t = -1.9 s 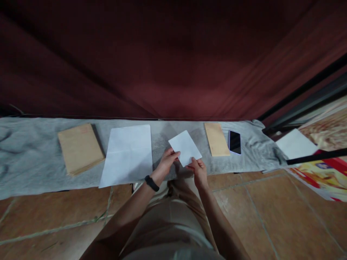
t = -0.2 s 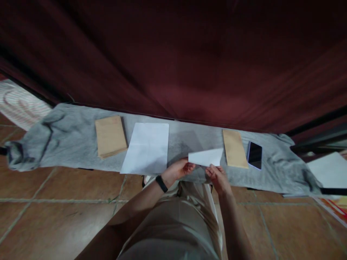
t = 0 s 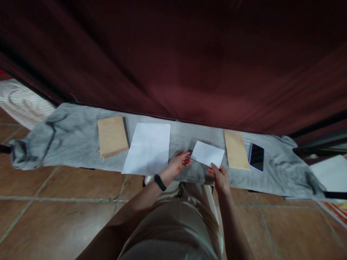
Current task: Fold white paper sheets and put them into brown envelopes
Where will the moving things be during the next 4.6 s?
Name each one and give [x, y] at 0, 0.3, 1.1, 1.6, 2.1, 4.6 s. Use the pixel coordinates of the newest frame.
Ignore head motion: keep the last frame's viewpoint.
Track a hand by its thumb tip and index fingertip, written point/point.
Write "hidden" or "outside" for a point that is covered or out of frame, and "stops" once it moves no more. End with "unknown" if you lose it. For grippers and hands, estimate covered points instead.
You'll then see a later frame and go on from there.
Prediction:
brown envelope: [113, 135] [113, 135] [110, 132] [110, 131] [102, 127] [167, 150]
left hand: [190, 154]/[190, 155] [162, 147]/[162, 142] [126, 141]/[106, 139] [126, 140]/[112, 139] [110, 139]/[108, 142] [149, 150]/[148, 143]
right hand: [211, 164]/[212, 164] [211, 164]/[214, 162] [210, 163]/[213, 161] [210, 164]/[212, 162] [211, 164]/[213, 162] [193, 166]/[191, 157]

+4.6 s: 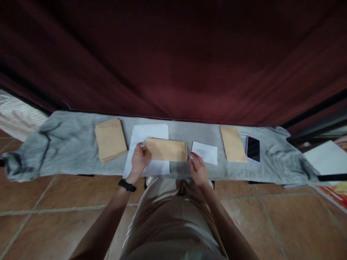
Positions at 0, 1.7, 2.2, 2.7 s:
left hand: [148, 151]/[146, 144] [165, 156]/[163, 144] [168, 162]/[164, 144] [168, 162]/[164, 144]

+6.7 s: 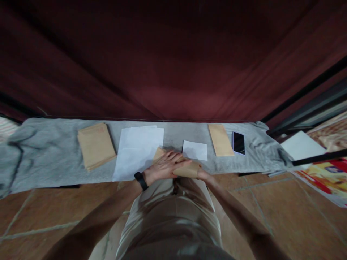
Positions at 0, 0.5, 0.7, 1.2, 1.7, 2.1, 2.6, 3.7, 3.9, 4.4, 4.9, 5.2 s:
brown envelope: [177, 162] [175, 163] [175, 163] [175, 164] [171, 161] [166, 155] [164, 156] [162, 156] [162, 157] [164, 157] [167, 156] [170, 156]
left hand: [176, 175]/[190, 162] [178, 174]/[191, 163] [178, 173]/[193, 162] [179, 172]/[195, 163] [176, 171]/[188, 156] [170, 163]/[174, 143] [168, 164]/[173, 146] [168, 164]/[172, 146] [168, 164]/[172, 146] [170, 165]/[173, 146] [173, 165]/[177, 145] [174, 165]/[181, 146]

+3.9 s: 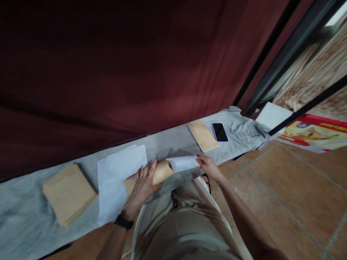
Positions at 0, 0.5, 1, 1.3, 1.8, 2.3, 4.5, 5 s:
brown envelope: [149, 177] [151, 176] [154, 174] [156, 173] [158, 172] [158, 171] [168, 156] [172, 154]
left hand: [159, 182]/[155, 162] [160, 182]/[157, 161] [164, 180]/[161, 159] [165, 179]/[164, 158] [166, 178]/[166, 157] [166, 177]/[168, 157] [173, 167]/[170, 164] [176, 169]/[170, 159]
right hand: [197, 161]/[194, 164] [195, 161]/[195, 166] [185, 164]/[189, 172] [179, 167]/[181, 176] [178, 168]/[179, 174] [180, 166]/[182, 163] unknown

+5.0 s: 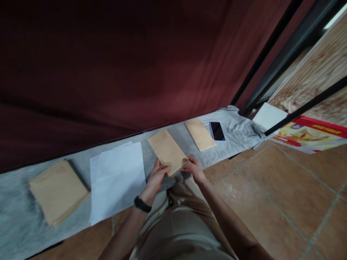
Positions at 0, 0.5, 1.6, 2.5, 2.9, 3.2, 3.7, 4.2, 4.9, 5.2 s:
left hand: [172, 167]/[166, 157] [164, 169]/[158, 156] [172, 148]/[172, 140] [179, 173]/[181, 163] [182, 187]/[183, 173] [183, 191]/[183, 173] [182, 192]/[183, 175] [181, 190]/[182, 180] [163, 179]/[162, 170] [163, 176]/[158, 168]
right hand: [183, 158]/[184, 162] [180, 164]/[177, 157] [176, 168]/[172, 160] [183, 163]/[179, 157] [187, 158]/[183, 155] [171, 154]/[166, 148] [160, 158]/[155, 152] [169, 172]/[161, 168] [176, 182]/[168, 174] [175, 181]/[168, 174]

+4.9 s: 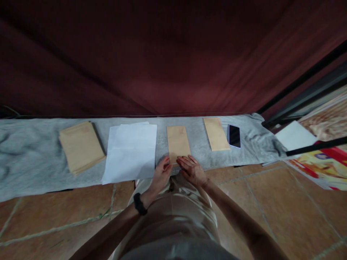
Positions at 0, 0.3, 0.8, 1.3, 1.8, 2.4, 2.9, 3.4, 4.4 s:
left hand: [171, 164]/[171, 156] [172, 162]/[168, 154] [170, 160]/[170, 152] [173, 164]/[177, 157] [173, 164]/[176, 161] [176, 164]/[177, 163] [171, 164]/[177, 159] [172, 171]/[178, 162] [176, 161]/[174, 151]
right hand: [182, 172]/[176, 162] [181, 170]/[177, 162] [182, 167]/[178, 162] [186, 167]/[183, 165] [187, 167]/[182, 164] [186, 164]/[182, 161] [180, 167]/[176, 159] [186, 169]/[184, 158] [184, 167]/[184, 157]

